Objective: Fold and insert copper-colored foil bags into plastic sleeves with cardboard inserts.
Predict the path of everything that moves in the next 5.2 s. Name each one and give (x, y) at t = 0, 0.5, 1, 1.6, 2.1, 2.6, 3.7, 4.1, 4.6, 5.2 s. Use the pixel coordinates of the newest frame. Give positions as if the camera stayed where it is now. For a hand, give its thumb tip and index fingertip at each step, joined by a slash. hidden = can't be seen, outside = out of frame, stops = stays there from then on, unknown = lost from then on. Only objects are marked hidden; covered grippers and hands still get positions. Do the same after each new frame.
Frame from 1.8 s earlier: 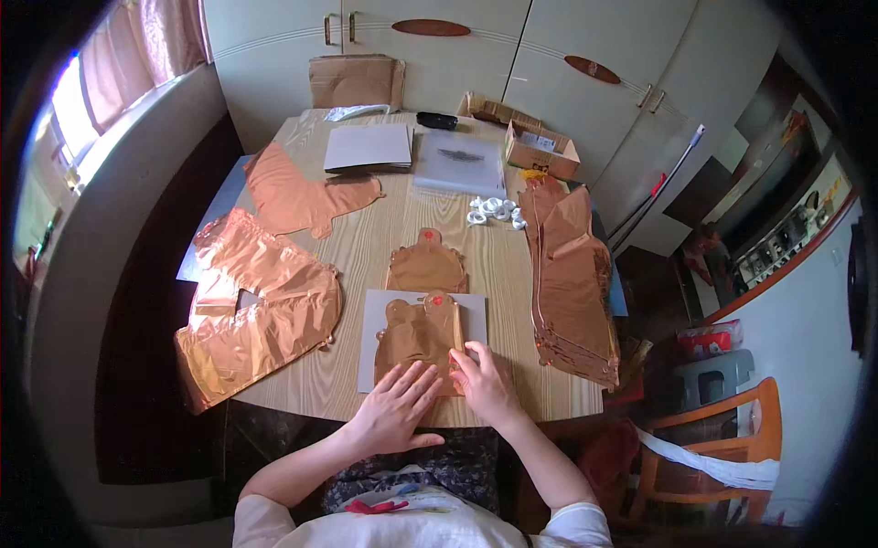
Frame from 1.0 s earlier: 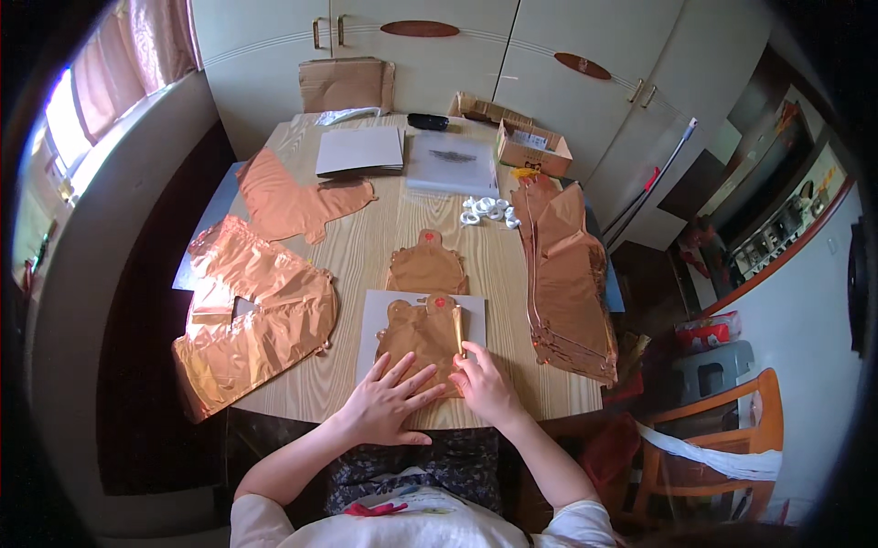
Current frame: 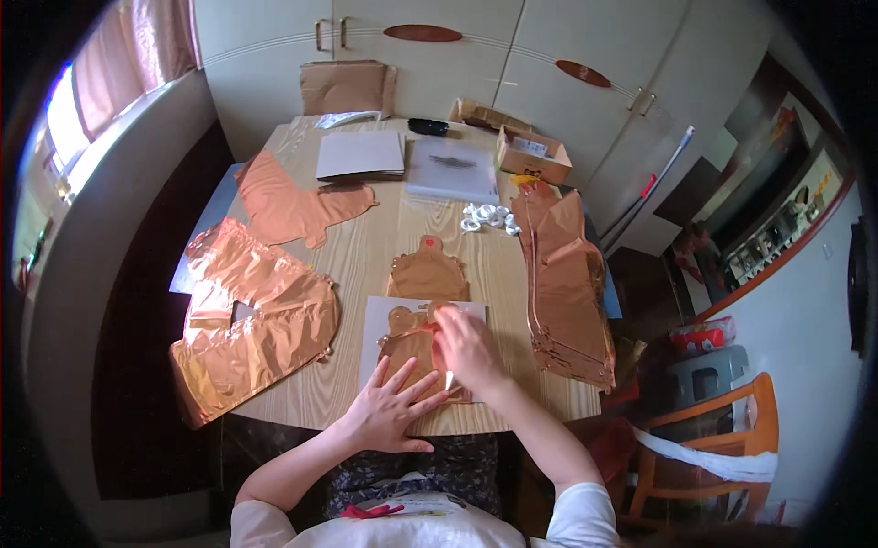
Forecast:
copper foil bag: (423, 329) (425, 331) (422, 352) (423, 355) (422, 356) hidden (420, 354) (420, 350) (426, 353) (427, 347)
grey cardboard insert: (423, 348) (423, 348) (423, 348) (424, 374) (424, 375) hidden (423, 374) (424, 375) (426, 371) (503, 292)
left hand: (433, 447)/(447, 392) (432, 447)/(449, 392) (423, 453)/(406, 386) (391, 417)/(395, 378) unknown
right hand: (438, 335)/(439, 312) (432, 360)/(451, 317) (424, 403)/(450, 340) (444, 420)/(451, 343) (433, 426)/(456, 347) unknown

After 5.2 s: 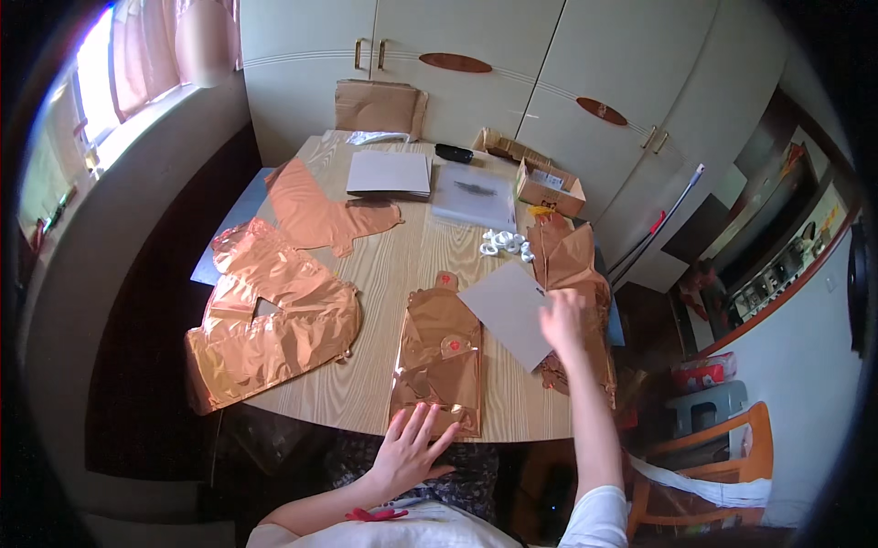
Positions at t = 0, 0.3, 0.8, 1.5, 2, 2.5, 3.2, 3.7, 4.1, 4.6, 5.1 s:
left hand: (450, 469)/(457, 423) (448, 470)/(458, 423) (451, 472)/(459, 425) (451, 473)/(457, 425) (451, 473)/(459, 423) (453, 467)/(436, 417) (397, 358)/(404, 327) (391, 383)/(407, 341) (395, 419)/(406, 343) (389, 418)/(400, 342) (388, 409)/(401, 340)
right hand: (539, 309)/(545, 297) (406, 329)/(419, 328) (402, 324)/(407, 327) (392, 338)/(401, 335) (388, 334)/(402, 328) (425, 401)/(421, 370) stops

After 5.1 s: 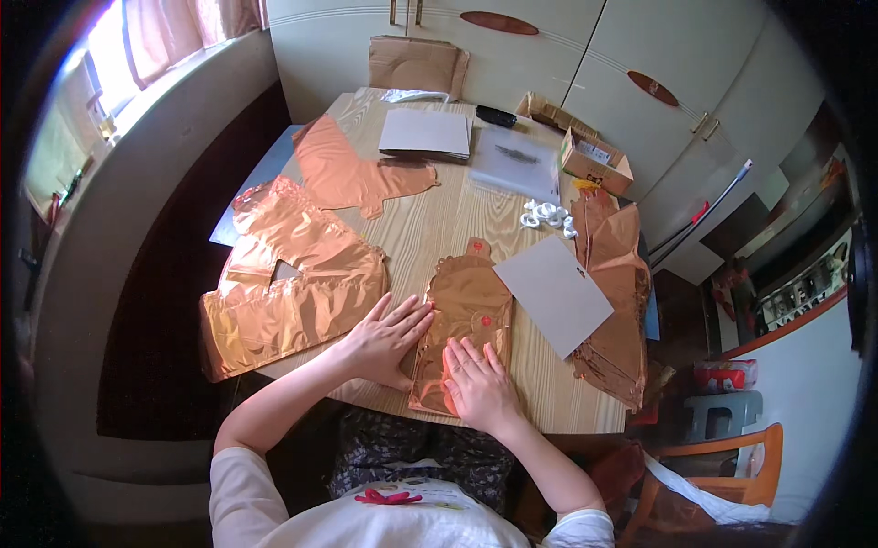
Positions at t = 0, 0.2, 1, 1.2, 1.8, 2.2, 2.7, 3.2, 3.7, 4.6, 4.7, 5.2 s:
left hand: (409, 385)/(429, 312) (410, 375)/(431, 304) (428, 315)/(428, 258) (432, 290)/(427, 236) (443, 430)/(447, 399) (458, 450)/(453, 397) (455, 456)/(455, 402) (458, 456)/(460, 399) (456, 457)/(464, 401) (460, 460)/(464, 401) (465, 460)/(467, 402) (474, 462)/(489, 401)

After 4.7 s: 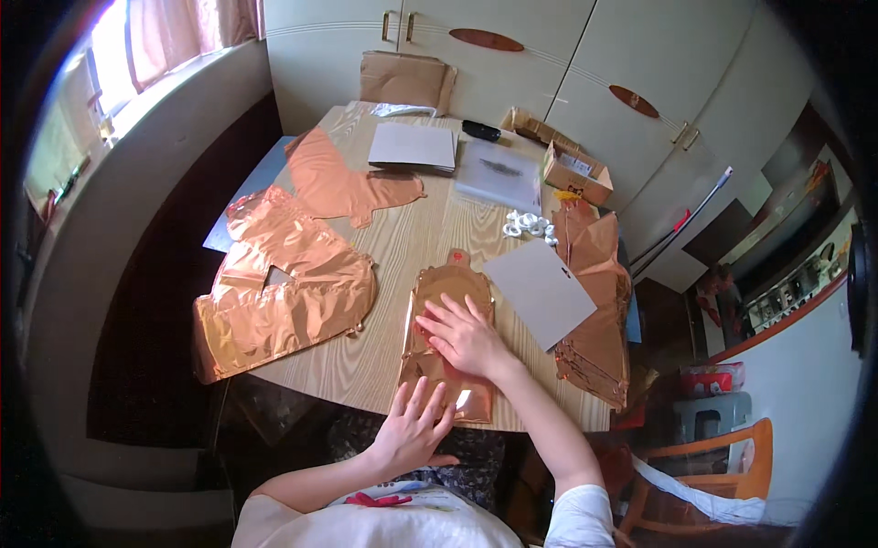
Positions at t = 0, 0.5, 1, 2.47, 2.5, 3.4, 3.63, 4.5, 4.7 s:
copper foil bag: (444, 345) (445, 344) (445, 339) (453, 339) (454, 339) (468, 266) (468, 266) (453, 324) (453, 318)
grey cardboard insert: (540, 293) (540, 293) (540, 293) (540, 293) (540, 293) (469, 351) (413, 414) (438, 422) (439, 407)
left hand: (453, 461)/(453, 404) (462, 464)/(474, 403) (459, 463)/(474, 403) (462, 463)/(476, 402) (462, 463)/(477, 402) (369, 408)/(346, 352) (356, 403)/(342, 349) (448, 452)/(458, 408) (456, 439)/(458, 389)

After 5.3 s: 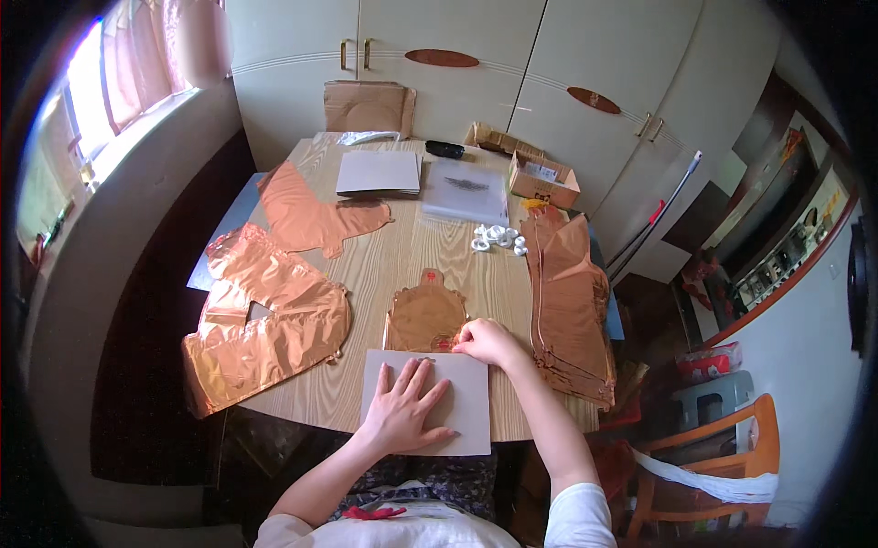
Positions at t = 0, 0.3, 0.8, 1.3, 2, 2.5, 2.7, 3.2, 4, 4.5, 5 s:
left hand: (451, 432)/(446, 379) (451, 430)/(443, 379) (452, 432)/(445, 382) (451, 437)/(444, 386) (453, 436)/(446, 386) (451, 437)/(444, 388) (451, 435)/(445, 386) (452, 434)/(446, 385) (451, 436)/(442, 402) (445, 434)/(441, 398) (373, 395)/(380, 375)
right hand: (453, 349)/(463, 345) (450, 329)/(468, 312) (440, 318)/(451, 308) (456, 332)/(449, 304) (458, 363)/(471, 302) (448, 324)/(469, 286) (432, 322)/(450, 286) (440, 317)/(448, 302) (456, 392)/(452, 385) (449, 407)/(443, 399) (448, 413)/(443, 405)

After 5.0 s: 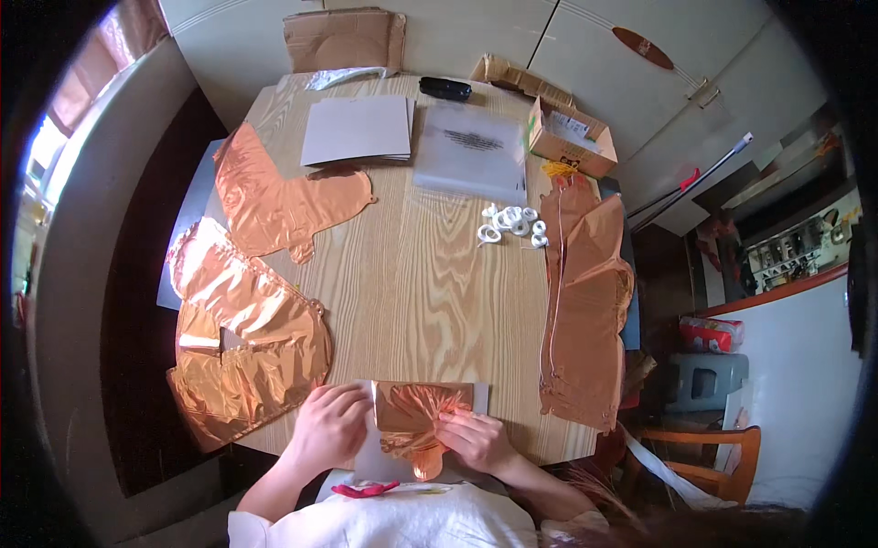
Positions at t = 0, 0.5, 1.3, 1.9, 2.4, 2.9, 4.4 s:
left hand: (364, 430)/(370, 406) (429, 420)/(442, 380) (402, 418)/(403, 370) (422, 417)/(427, 366) (420, 413)/(444, 374) (423, 405)/(444, 370) (425, 403)/(443, 368)
right hand: (443, 440)/(438, 432) (442, 447)/(438, 434) (439, 420)/(450, 379) (433, 442)/(456, 373) (429, 461)/(438, 413) (438, 426)/(437, 413) (436, 412)/(438, 409)

